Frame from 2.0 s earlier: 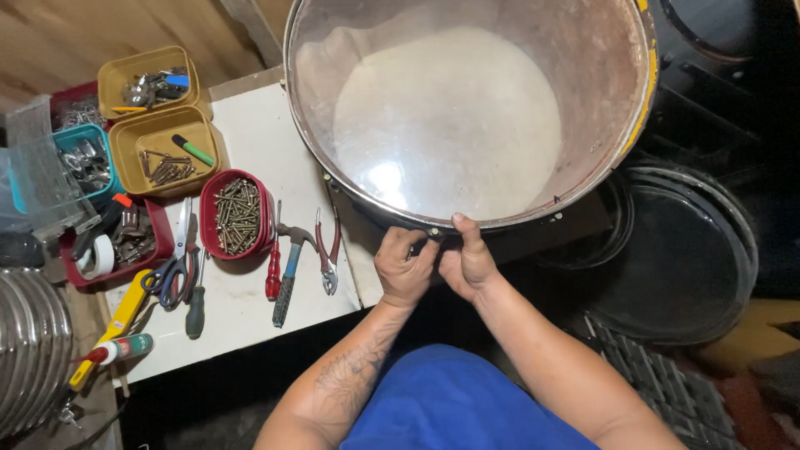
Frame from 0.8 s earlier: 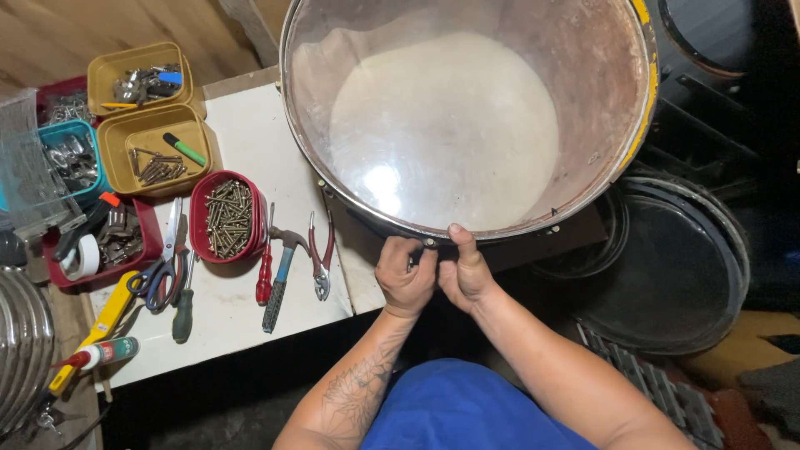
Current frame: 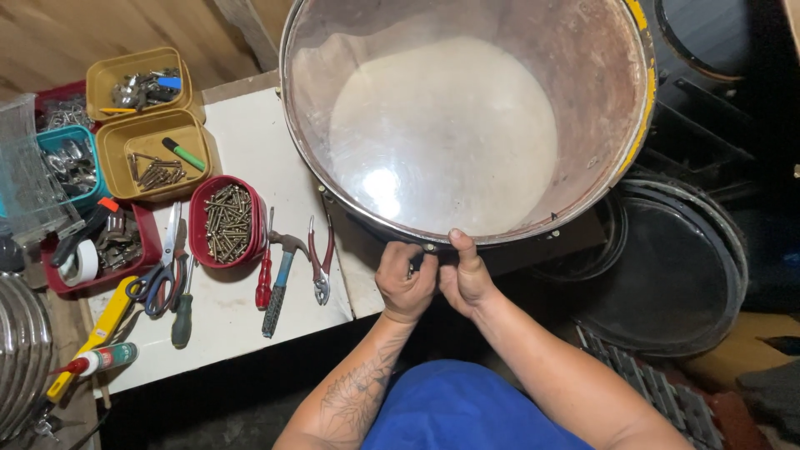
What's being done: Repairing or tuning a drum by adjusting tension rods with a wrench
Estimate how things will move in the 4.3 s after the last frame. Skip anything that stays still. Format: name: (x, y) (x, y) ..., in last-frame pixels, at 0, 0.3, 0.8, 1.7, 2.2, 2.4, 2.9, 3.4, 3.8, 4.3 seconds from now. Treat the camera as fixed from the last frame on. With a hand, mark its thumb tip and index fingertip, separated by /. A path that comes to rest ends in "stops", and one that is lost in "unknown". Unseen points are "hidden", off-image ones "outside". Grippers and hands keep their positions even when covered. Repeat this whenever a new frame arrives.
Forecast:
large black drum with clear head: (468, 110) (466, 110) (451, 96) (447, 93) (439, 88) (431, 88) (437, 82) (439, 87) (447, 100) (450, 103)
left hand: (424, 249)/(423, 252) (424, 250)/(424, 251) (387, 225)/(378, 252) (402, 218)/(383, 241) (329, 168)/(324, 182) (309, 181)/(313, 202) (403, 220)/(381, 251) (326, 175)/(328, 201) (370, 228)/(364, 236) (418, 217)/(393, 240)
right hand: (451, 230)/(428, 219) (453, 230)/(431, 220) (526, 261)/(500, 275) (549, 202)/(562, 216) (480, 222)/(480, 249) (468, 264)/(468, 286) (587, 171)/(599, 183) (523, 225)/(517, 247) (500, 241)/(470, 268) (494, 218)/(484, 236)

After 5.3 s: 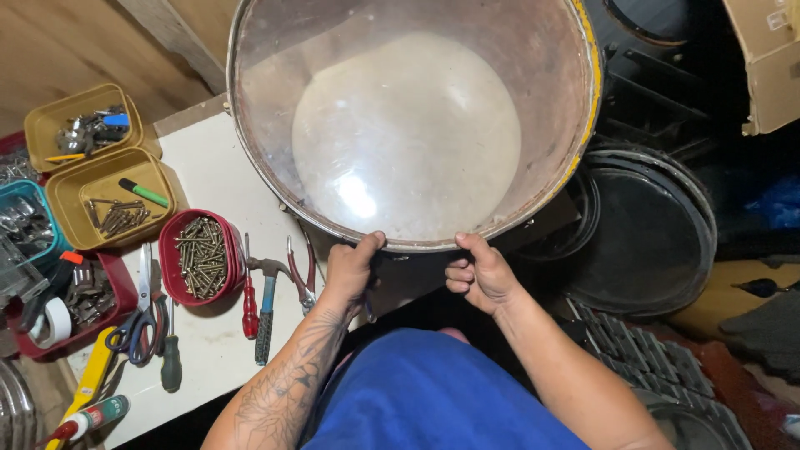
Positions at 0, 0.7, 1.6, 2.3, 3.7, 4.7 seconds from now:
large black drum with clear head: (412, 110) (411, 95) (409, 115) (414, 124) (452, 113) (453, 112)
small silver wrench: (370, 310) hidden (401, 324) (401, 325) hidden (413, 274)
left hand: (383, 239)/(378, 259) (333, 201)/(336, 226) (413, 244)/(407, 268) (409, 251)/(408, 272) (409, 262)/(393, 253) (420, 256)/(422, 259)
right hand: (453, 235)/(461, 250) (442, 255)/(433, 266) (463, 232)/(462, 247) (446, 248)/(454, 264) (446, 233)/(425, 224) (447, 231)/(428, 217)

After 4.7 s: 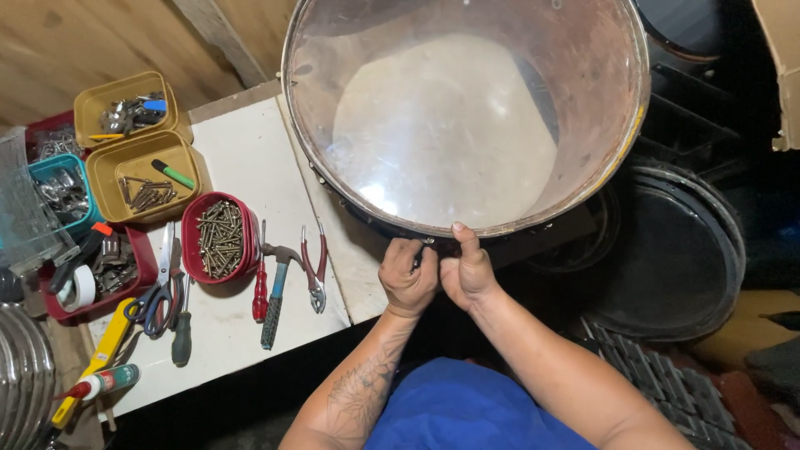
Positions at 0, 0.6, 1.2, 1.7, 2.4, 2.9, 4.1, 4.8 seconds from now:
small silver wrench: (415, 262) (415, 262) (413, 258) (415, 258) (376, 294) (394, 280) stops
left hand: (423, 245)/(425, 248) (424, 246)/(423, 246) (425, 244)/(420, 247) (425, 245)/(423, 248) (419, 208)/(407, 232) (409, 210)/(405, 232) (411, 214)/(403, 245) (413, 211)/(406, 243)
right hand: (452, 222)/(436, 210) (453, 223)/(438, 209) (453, 225)/(438, 212) (454, 223)/(437, 211) (454, 221)/(435, 213) (455, 217)/(437, 216) (545, 235)/(548, 229) (549, 189)/(562, 206)

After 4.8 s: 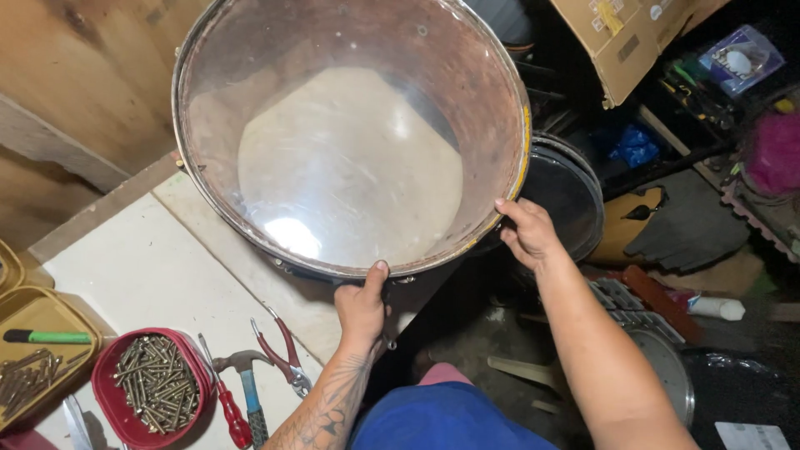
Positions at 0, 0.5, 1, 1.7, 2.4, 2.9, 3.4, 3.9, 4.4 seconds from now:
large black drum with clear head: (352, 131) (353, 130) (349, 120) (326, 125) (348, 122) stops
small silver wrench: (389, 335) (385, 336) (377, 342) (391, 340) hidden hidden hidden (278, 382) (278, 382)
left hand: (384, 265)/(388, 296) (383, 265)/(385, 292) (392, 261)/(382, 291) (383, 261)/(376, 281) (357, 389)/(350, 387) (282, 366)/(268, 374) (328, 386)/(281, 371) (329, 405)/(287, 395) (317, 382)/(276, 364)
right hand: (490, 199)/(505, 209) (496, 202)/(506, 210) (506, 201)/(504, 212) (531, 163)/(526, 174) (489, 292)/(496, 295) (481, 295)/(482, 295) (430, 297)/(438, 296) (394, 319)/(405, 315) (410, 314)/(420, 316)

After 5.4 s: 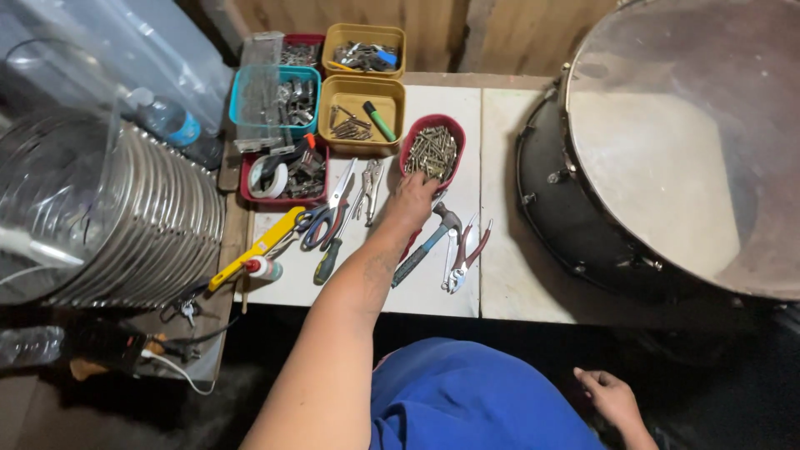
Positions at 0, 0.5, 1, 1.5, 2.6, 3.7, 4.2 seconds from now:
small silver wrench: (449, 260) (449, 260) (449, 260) (449, 260) (422, 232) (446, 216) (596, 274)
red oval tub of tension rods: (431, 153) (431, 113) stops
blue-handled claw hammer: (430, 241) (430, 241) (435, 234) (359, 199) (361, 211) stops
red-handled pliers: (465, 257) (465, 257) (465, 257) (465, 257) (465, 259) (406, 213) (406, 213)
red-handled screwdriver: (409, 242) (409, 242) (409, 242) (409, 242) (392, 233) (382, 224) (382, 224)
left hand: (422, 200)/(437, 185) (452, 148)/(439, 145) (432, 244)/(433, 238) (366, 217)/(363, 205) (414, 244)/(412, 236) (449, 225)/(446, 226) (587, 285)/(570, 263)
right hand: (577, 370)/(582, 390) (578, 413)/(576, 422) (502, 330)/(513, 331) (475, 300)/(466, 273) (448, 286)/(466, 267) (622, 338)/(629, 333) (594, 308)/(599, 307)

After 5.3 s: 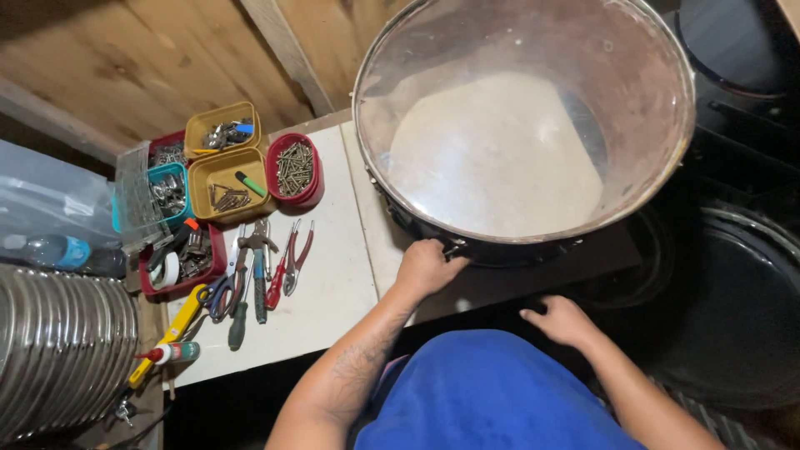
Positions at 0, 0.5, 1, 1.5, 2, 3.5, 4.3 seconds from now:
large black drum with clear head: (521, 127) (521, 127) (514, 129) (513, 129) (502, 137) stops
small silver wrench: (450, 251) (345, 214) (345, 164) (340, 198) (410, 285) (439, 282) (391, 245)
left hand: (463, 263)/(441, 264) (368, 218)/(361, 222) (375, 162)/(368, 169) (352, 199)/(360, 211) (433, 275)/(435, 273) (432, 257)/(432, 259) (392, 251)/(394, 246)
right hand: (520, 311)/(532, 310) (504, 262)/(507, 253) (566, 214)/(588, 228) (563, 212)/(601, 228) (529, 239)/(581, 257) (530, 237)/(528, 267) (527, 236)/(528, 271)

